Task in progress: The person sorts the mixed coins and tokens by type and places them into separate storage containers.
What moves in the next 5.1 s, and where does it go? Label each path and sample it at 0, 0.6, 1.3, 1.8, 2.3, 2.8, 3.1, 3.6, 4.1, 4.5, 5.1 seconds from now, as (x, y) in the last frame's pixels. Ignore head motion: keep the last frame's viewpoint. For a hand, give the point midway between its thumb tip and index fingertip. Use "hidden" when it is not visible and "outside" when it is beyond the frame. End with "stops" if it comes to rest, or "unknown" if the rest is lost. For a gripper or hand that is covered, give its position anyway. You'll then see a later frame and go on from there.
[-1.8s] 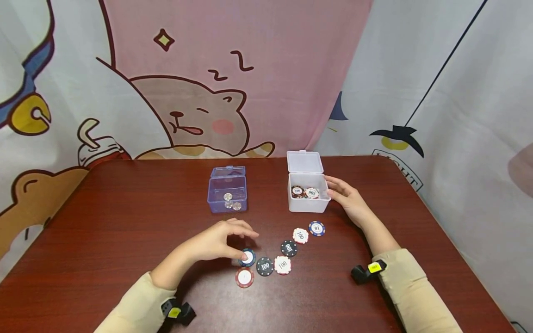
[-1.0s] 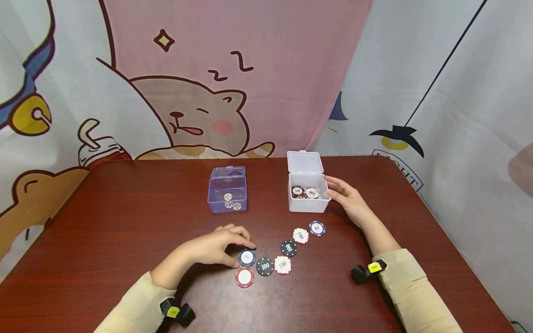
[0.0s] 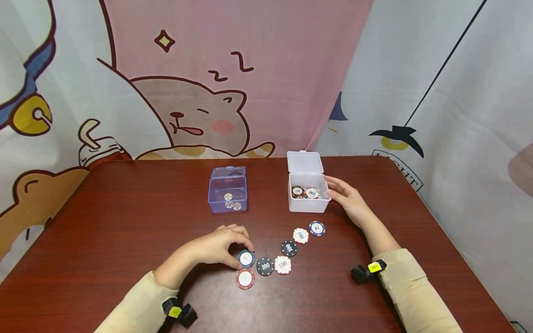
blue poker chip with white center: (246, 259) (244, 260) (246, 254) (257, 243) (271, 221) (281, 198) (291, 189) (295, 181) (300, 181) (300, 182) (298, 187)
left hand: (253, 262) (251, 263) (252, 258) (264, 246) (278, 224) (289, 200) (299, 190) (303, 182) (308, 182) stops

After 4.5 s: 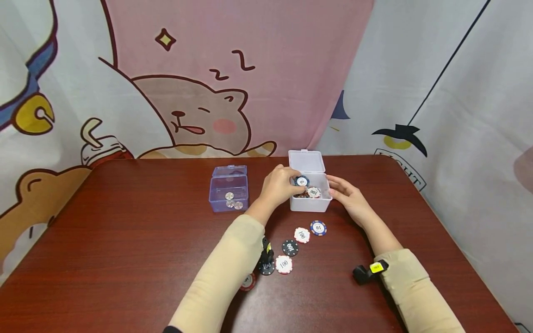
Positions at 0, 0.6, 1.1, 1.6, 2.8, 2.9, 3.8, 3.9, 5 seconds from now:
left hand: (309, 182) (310, 183) (308, 180) (307, 189) (281, 241) (278, 247) (256, 281) (255, 283) (252, 287)

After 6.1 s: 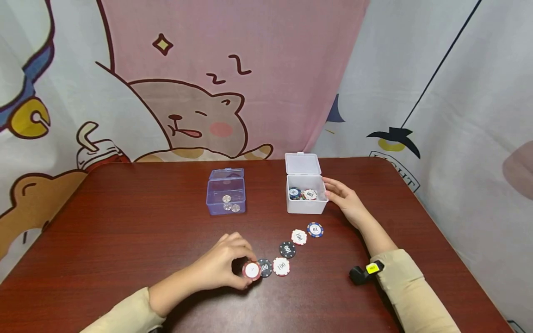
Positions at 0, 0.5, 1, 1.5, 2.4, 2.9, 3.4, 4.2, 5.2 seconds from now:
red poker chip with white center: (252, 270) (261, 253) (267, 237) (279, 219) (293, 187) (298, 185) (296, 193) stops
left hand: (259, 274) (269, 256) (275, 240) (287, 221) (301, 188) (307, 185) (305, 184) (300, 203) (272, 265)

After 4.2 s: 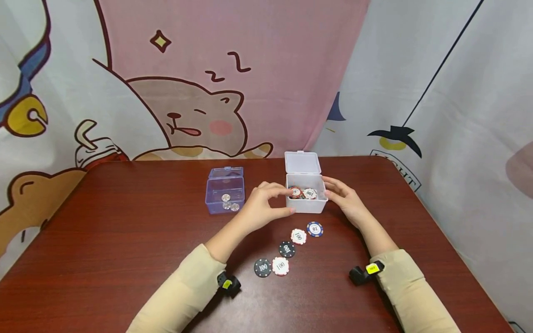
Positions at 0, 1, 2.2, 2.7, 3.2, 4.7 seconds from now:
black 100 poker chip: (262, 267) (262, 267) (263, 270) (270, 251) (279, 219) (297, 191)
left hand: (300, 203) (271, 265) (271, 273) (277, 254) (287, 221) (306, 186)

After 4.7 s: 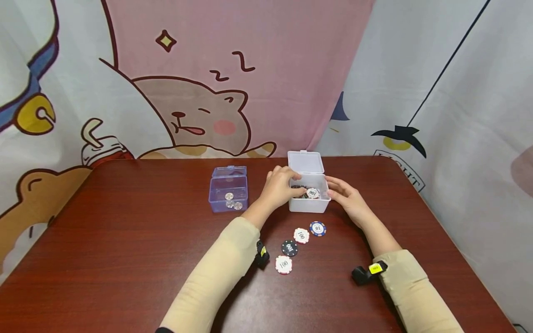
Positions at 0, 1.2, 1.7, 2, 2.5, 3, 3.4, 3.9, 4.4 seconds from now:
left hand: (309, 185) (298, 220) (291, 254) (289, 264) (291, 268) (291, 269) (290, 271) (290, 271) (289, 263)

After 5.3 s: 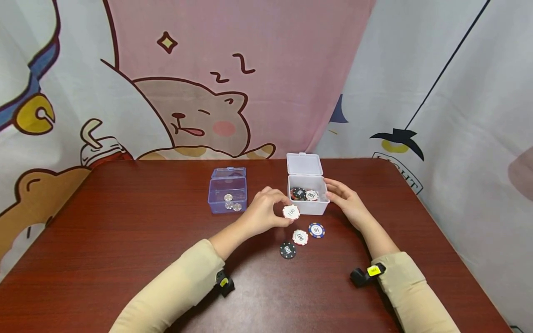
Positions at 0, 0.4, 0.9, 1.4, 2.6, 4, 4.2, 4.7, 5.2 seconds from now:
white 100 poker chip with red marks: (291, 212) (298, 192) (299, 187) (298, 194) (298, 194) (298, 194) (298, 194) (298, 194) hidden
black 100 poker chip: (287, 251) (287, 251) (287, 251) (287, 251) (287, 251) (285, 250) (286, 241) (291, 217) (298, 196)
left hand: (298, 214) (305, 194) (306, 188) (308, 187) (298, 248) (294, 253) (295, 244) (301, 218) (306, 197)

